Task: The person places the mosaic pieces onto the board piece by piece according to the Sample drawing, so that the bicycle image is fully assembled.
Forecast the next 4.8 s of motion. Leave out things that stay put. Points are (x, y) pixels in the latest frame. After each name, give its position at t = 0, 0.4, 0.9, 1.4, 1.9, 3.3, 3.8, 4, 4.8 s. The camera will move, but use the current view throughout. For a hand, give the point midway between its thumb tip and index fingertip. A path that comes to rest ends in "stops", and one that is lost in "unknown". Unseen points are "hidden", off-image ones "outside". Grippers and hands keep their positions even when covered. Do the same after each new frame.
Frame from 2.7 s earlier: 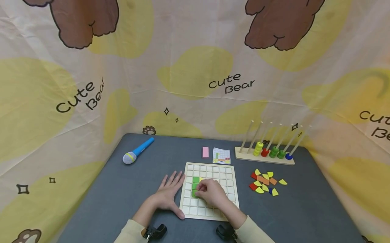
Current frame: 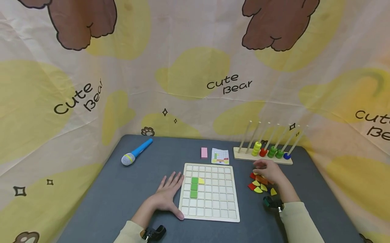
yellow mosaic piece: (255, 172) (255, 171) (256, 171) (252, 166) (240, 167) (217, 178) (204, 187) (198, 191) (185, 199)
right hand: (252, 168) (253, 172) (255, 172) (251, 167) (238, 167) (213, 178) (201, 189) (195, 192) (184, 199)

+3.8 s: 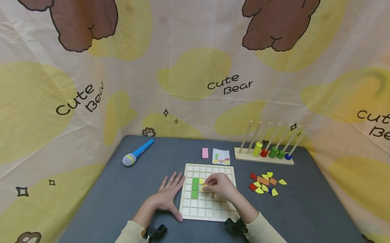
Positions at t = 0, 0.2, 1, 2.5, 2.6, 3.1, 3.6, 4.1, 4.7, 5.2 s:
yellow mosaic piece: (205, 188) (199, 191) (186, 200) stops
right hand: (202, 189) (196, 192) (185, 199) (197, 183) (200, 181) (216, 174) (231, 169) (248, 166) (265, 167) (270, 175)

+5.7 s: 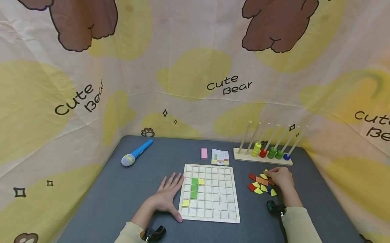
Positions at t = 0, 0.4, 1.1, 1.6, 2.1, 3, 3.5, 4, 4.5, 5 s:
yellow mosaic piece: (266, 171) (264, 170) (248, 167) (237, 170) (228, 175) (208, 190) (201, 198) (194, 202) stops
right hand: (266, 174) (264, 172) (246, 167) (236, 170) (226, 174) (206, 191) (198, 199) (191, 203) (190, 204) (192, 200)

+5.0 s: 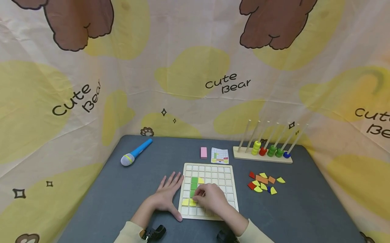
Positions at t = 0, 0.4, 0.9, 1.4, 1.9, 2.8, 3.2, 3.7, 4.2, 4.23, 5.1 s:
yellow quarter-circle mosaic piece: (263, 175) (263, 175) (263, 175) (263, 175) (263, 175) (263, 175) (262, 175) (262, 175) (261, 169) (261, 169) (240, 173)
right hand: (191, 199) (203, 186) (216, 178) (230, 173) (246, 169) (262, 172) (261, 174) (262, 175) (260, 171) (260, 171) (238, 173)

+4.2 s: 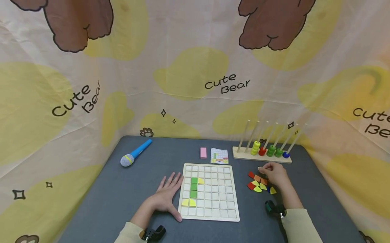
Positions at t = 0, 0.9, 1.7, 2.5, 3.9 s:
yellow quarter-circle mosaic piece: (260, 169) (240, 173) (222, 181) (201, 193) (184, 209)
right hand: (259, 171) (237, 174) (220, 180) (199, 193) (182, 209)

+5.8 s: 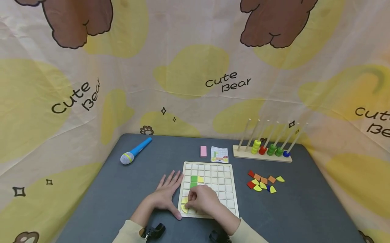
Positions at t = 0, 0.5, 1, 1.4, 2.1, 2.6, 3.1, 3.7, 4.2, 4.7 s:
yellow quarter-circle mosaic piece: (280, 179) (280, 179) (280, 179) (280, 179) (280, 179) (280, 179) (280, 177) (278, 174) (268, 170) (250, 175)
right hand: (186, 204) (210, 182) (232, 175) (252, 175) (273, 174) (283, 179) (280, 178) (277, 174) (266, 169) (249, 174)

